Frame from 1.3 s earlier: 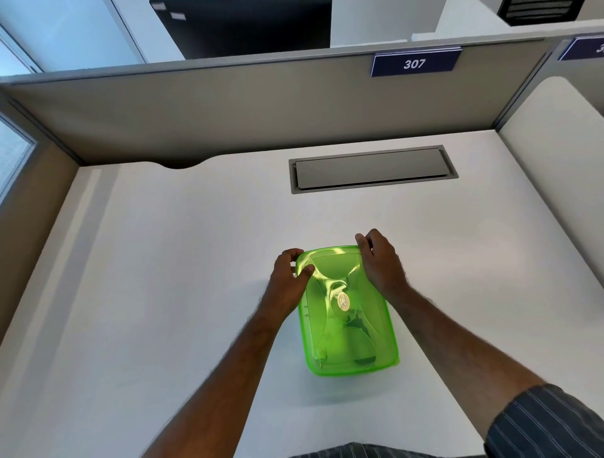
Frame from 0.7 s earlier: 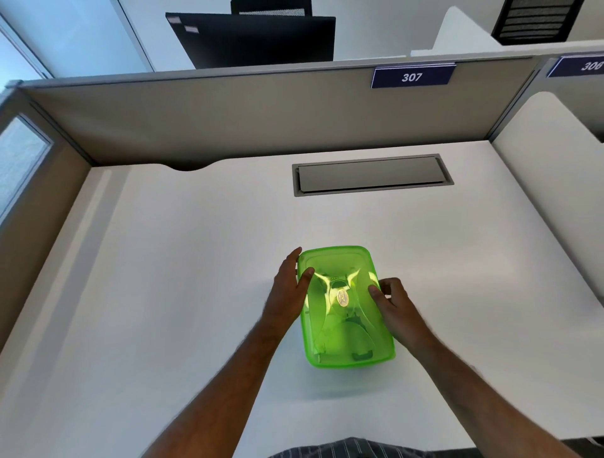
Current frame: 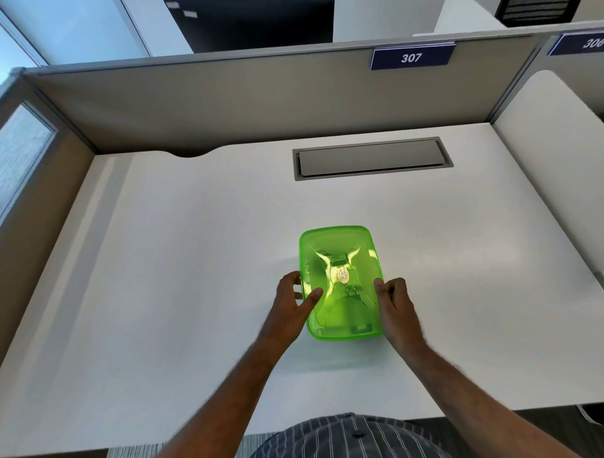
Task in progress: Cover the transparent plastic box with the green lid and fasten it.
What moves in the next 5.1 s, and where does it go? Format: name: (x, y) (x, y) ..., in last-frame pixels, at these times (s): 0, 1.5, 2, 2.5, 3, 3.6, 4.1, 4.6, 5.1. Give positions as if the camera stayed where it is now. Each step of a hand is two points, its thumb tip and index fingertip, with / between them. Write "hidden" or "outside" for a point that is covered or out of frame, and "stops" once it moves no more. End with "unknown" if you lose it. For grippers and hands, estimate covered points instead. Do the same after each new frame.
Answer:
transparent plastic box with green lid: (342, 282) (341, 283) (341, 283) (343, 283) (343, 284) (343, 284) (343, 283) (338, 289) (339, 296)
left hand: (318, 289)/(304, 276) (320, 329)/(310, 349) (322, 329)/(310, 348) (298, 270)/(298, 296) (303, 231)/(301, 239) (304, 232)/(302, 231) (332, 234)/(325, 230) (316, 241)/(309, 238) (297, 266)/(288, 267)
right hand: (379, 280)/(386, 297) (375, 282)/(386, 298) (376, 282)/(387, 298) (374, 263)/(383, 280) (360, 219)/(366, 233) (363, 223)/(368, 238) (380, 299)/(396, 322) (387, 312)/(396, 330) (394, 286)/(398, 294)

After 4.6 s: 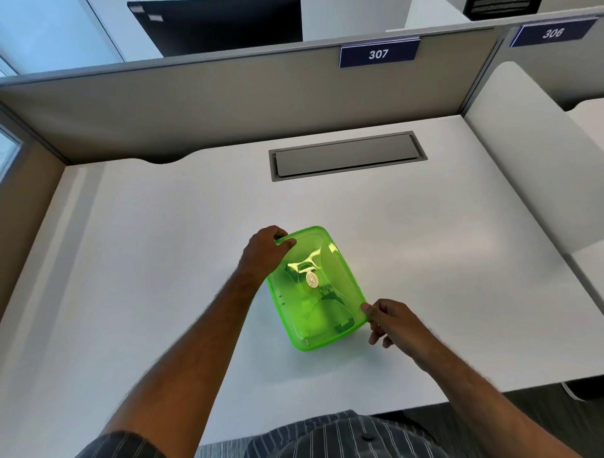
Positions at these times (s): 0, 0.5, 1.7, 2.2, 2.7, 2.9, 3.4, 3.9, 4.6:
transparent plastic box with green lid: (315, 287) (317, 294) (328, 296) (324, 251) (308, 198) (305, 186) (304, 182) stops
left hand: (292, 241)/(285, 239) (273, 267)/(264, 269) (276, 297)/(270, 297) (272, 254)/(268, 254) (263, 197)/(258, 199) (262, 184)/(257, 187) (258, 185)/(258, 183) (263, 190)/(253, 180) (266, 197)/(251, 178)
right hand: (363, 307)/(373, 324) (370, 281)/(374, 288) (377, 280)/(380, 285) (370, 240)/(372, 242) (349, 186)/(352, 187) (344, 174)/(347, 174) (344, 171)/(342, 170) (346, 173)/(346, 169) (346, 187)/(350, 182)

